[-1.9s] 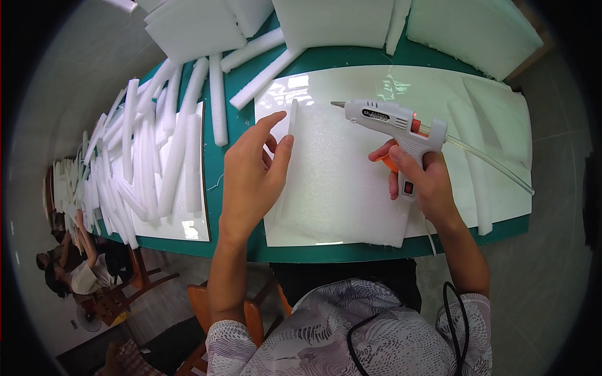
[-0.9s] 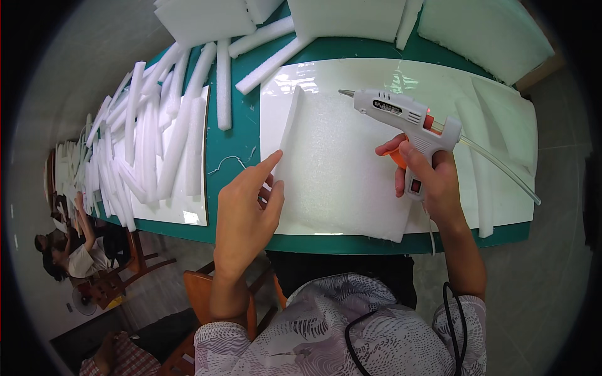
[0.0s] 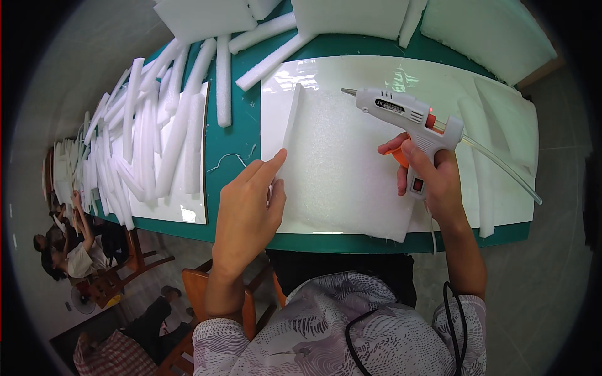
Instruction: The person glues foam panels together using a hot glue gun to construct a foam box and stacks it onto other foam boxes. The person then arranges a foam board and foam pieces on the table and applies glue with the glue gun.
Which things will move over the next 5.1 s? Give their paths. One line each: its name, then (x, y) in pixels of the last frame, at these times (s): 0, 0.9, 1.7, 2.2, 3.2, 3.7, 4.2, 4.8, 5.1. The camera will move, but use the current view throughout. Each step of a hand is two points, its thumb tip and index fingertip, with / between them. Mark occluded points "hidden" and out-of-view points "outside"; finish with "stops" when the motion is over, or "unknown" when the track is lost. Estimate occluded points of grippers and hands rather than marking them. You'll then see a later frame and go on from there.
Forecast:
white hot glue gun: (412, 119) (413, 119) (411, 121) (413, 115) (429, 108) stops
short flat white foam strip: hidden hidden hidden hidden hidden hidden (131, 192) (119, 188) (101, 192)
left hand: (277, 181)/(284, 149) (277, 181)/(283, 150) (282, 181)/(279, 149) (286, 177)/(279, 144) (147, 173)/(132, 174) (127, 184)/(122, 180) (128, 198)/(121, 193) (136, 190)/(131, 190) (112, 198)/(111, 197)
right hand: (407, 141)/(392, 135) (407, 141)/(392, 131) (406, 142)/(392, 130) (410, 138)/(393, 130) (425, 116)/(413, 120) (399, 94)/(390, 101) unknown

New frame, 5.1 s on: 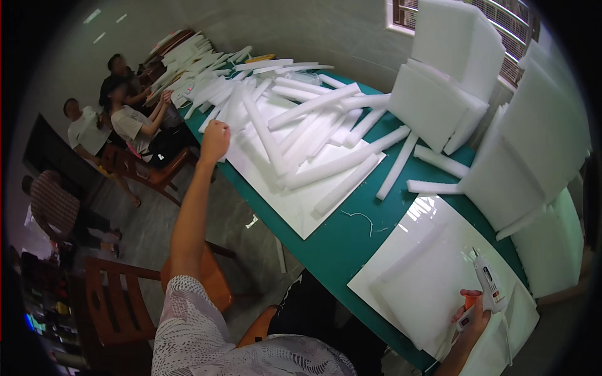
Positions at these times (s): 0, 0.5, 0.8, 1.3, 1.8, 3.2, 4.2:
white hot glue gun: (486, 284) (490, 292) (487, 286) (492, 289) (509, 312) (472, 256) (480, 276)
short flat white foam strip: (227, 115) (219, 93) (301, 93) (448, 188) (476, 248) (414, 179) hidden
left hand: (230, 129)/(228, 127) (209, 98)/(208, 96) (283, 96)/(290, 87) (435, 192)/(454, 180) (465, 231)/(472, 232) (398, 190)/(408, 171) unknown
right hand: (480, 295)/(479, 285) (483, 299)/(480, 290) (479, 294)/(476, 283) (484, 300)/(478, 288) (500, 322)/(499, 306) (465, 264)/(458, 274) (474, 285)/(467, 290)

